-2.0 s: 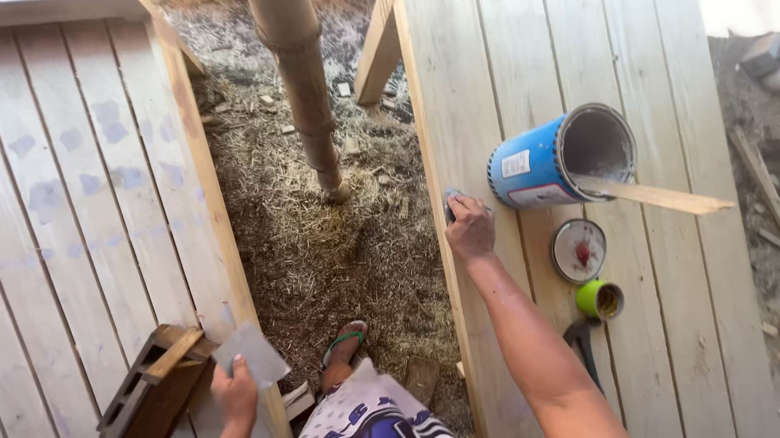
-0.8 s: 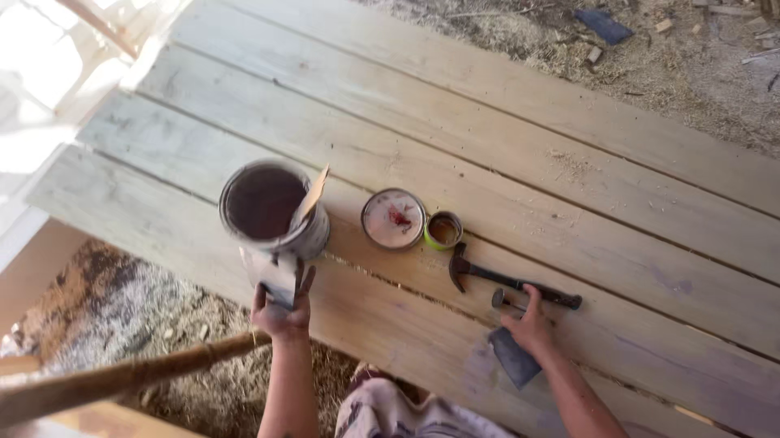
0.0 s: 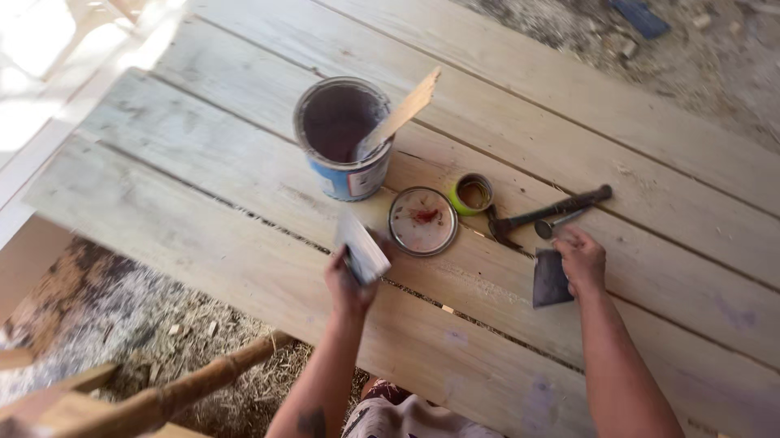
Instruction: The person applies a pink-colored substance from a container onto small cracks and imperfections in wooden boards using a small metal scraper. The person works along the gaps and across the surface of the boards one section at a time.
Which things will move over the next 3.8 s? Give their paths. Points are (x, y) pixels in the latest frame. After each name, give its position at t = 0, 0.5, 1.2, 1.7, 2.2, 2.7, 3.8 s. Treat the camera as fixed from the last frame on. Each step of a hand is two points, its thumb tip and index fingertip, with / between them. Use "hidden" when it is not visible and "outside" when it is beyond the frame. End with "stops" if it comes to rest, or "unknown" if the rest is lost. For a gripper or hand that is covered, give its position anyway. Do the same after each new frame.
wide metal scraper plate: (362, 248) (432, 213) (231, 288) (238, 283) (329, 249) (378, 268) (259, 112)
small dark metal scraper: (551, 279) (576, 424) (405, 350) (480, 385) outside (560, 429) (373, 182)
wooden stirring stick: (400, 114) (400, 114) (400, 114) (400, 114) (400, 114) (400, 114) (370, 124)
large flat-headed nail: (558, 223) (650, 223) stops
left hand: (343, 243)/(357, 227) (411, 211)/(424, 206) (211, 278)/(229, 256) (227, 268)/(244, 257) (315, 228)/(343, 213) (364, 256)/(385, 245) (229, 122)/(254, 107)
right hand: (555, 244)/(563, 234) (602, 380)/(593, 378) (404, 308)/(402, 286) (495, 336)/(489, 341) (595, 417)/(571, 408) (589, 427)/(587, 407) (358, 129)/(374, 140)

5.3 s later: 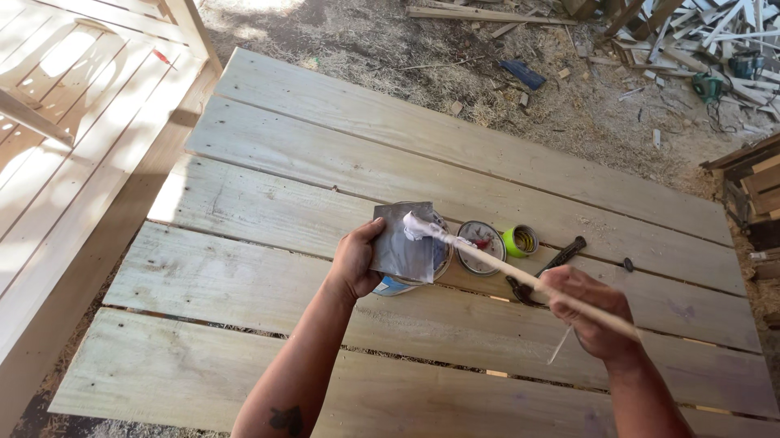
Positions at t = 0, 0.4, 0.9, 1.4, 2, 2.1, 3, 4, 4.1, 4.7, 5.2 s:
wide metal scraper plate: (403, 241) (404, 236) (424, 251) (294, 293) (304, 322) (302, 325) (351, 337) outside outside outside outside
small dark metal scraper: (561, 346) (575, 357) (569, 346) (498, 338) (491, 256) (487, 252) (491, 283) outside outside outside outside
wooden stirring stick: (524, 277) (531, 285) (544, 268) (457, 226) stops
left hand: (379, 220)/(399, 220) (381, 226)/(405, 223) (394, 243)/(415, 237) (265, 292)/(283, 277) (270, 321)/(289, 306) (267, 327)/(286, 312) (319, 336)/(336, 323) outside outside outside outside
right hand: (557, 300)/(544, 283) (577, 316)/(564, 303) (590, 300)/(582, 285) (506, 277)/(489, 277) (491, 261)/(491, 254) (488, 255)/(485, 248) (491, 271)/(492, 259) outside outside outside outside

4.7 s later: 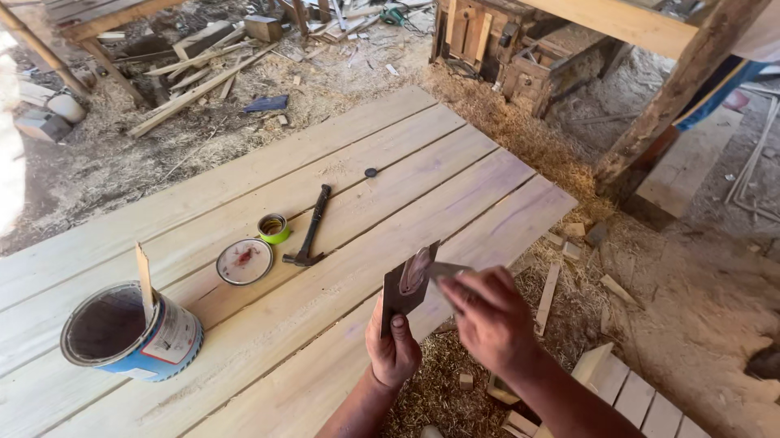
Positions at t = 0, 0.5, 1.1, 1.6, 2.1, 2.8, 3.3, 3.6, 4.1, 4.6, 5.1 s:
wide metal scraper plate: (409, 283) (408, 273) (410, 271) (408, 275) (403, 273) (394, 275) (397, 270) stops
small dark metal scraper: (448, 273) (449, 259) (440, 270) (445, 270) (441, 268) (440, 286) (434, 292) (439, 285) (431, 291) (425, 283) (435, 267)
left hand: (395, 315)/(388, 284) (396, 303)/(390, 273) (396, 298)/(392, 268) (393, 295)/(388, 266) (390, 295)/(383, 265) (379, 294)/(375, 263) (384, 288)/(382, 258) stops

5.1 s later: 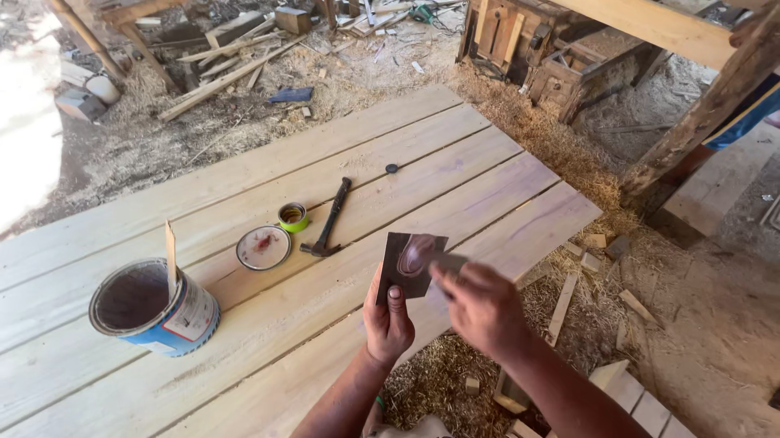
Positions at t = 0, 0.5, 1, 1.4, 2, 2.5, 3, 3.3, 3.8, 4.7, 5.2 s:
wide metal scraper plate: (411, 265) (412, 262) (402, 259) (397, 259) (431, 278) (464, 289) (454, 296) (439, 259) (325, 321) outside outside
small dark metal scraper: (446, 265) (449, 261) (446, 267) (451, 254) (492, 268) (522, 276) (518, 268) (477, 318) (403, 261) (344, 281) (260, 320)
left hand: (395, 286)/(394, 256) (397, 285)/(394, 256) (389, 278)/(387, 246) (356, 266)/(365, 243) (395, 261)/(406, 248) (426, 264)/(439, 250) (420, 272)/(429, 257) (395, 248)/(402, 231) (297, 333)/(300, 321) outside outside
right hand: (454, 286)/(437, 270) (455, 281)/(437, 258) (448, 275)/(435, 263) (462, 268)/(455, 259) (495, 236)/(482, 211) (537, 232)/(479, 210) (527, 231)/(470, 230) (461, 242)/(431, 246) (401, 270)/(393, 264) (339, 277)/(327, 286) (257, 315)/(247, 319)

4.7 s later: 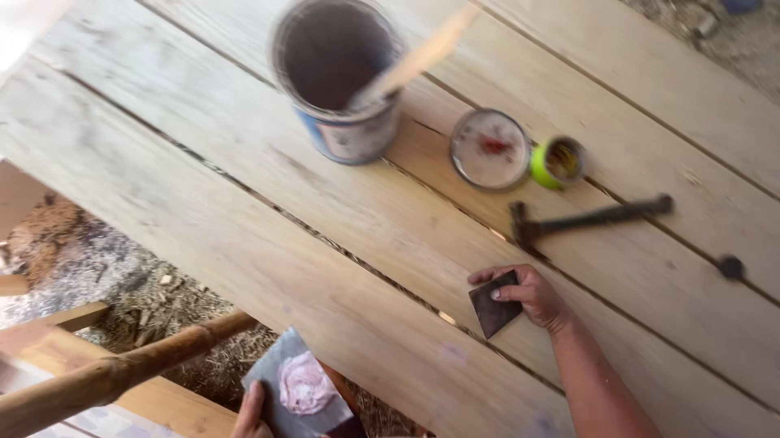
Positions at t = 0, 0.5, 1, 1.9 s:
wide metal scraper plate: (299, 389) (255, 368) (276, 359) (366, 289)
small dark metal scraper: (496, 304) (403, 234) (331, 169) (402, 319)
left hand: (258, 381)/(274, 360) (226, 376)/(242, 361) (224, 394)/(244, 377) (336, 284)/(353, 269)
right hand: (499, 297)/(478, 282) (407, 227)/(397, 218) (343, 149)/(319, 150) (426, 340)/(390, 329)

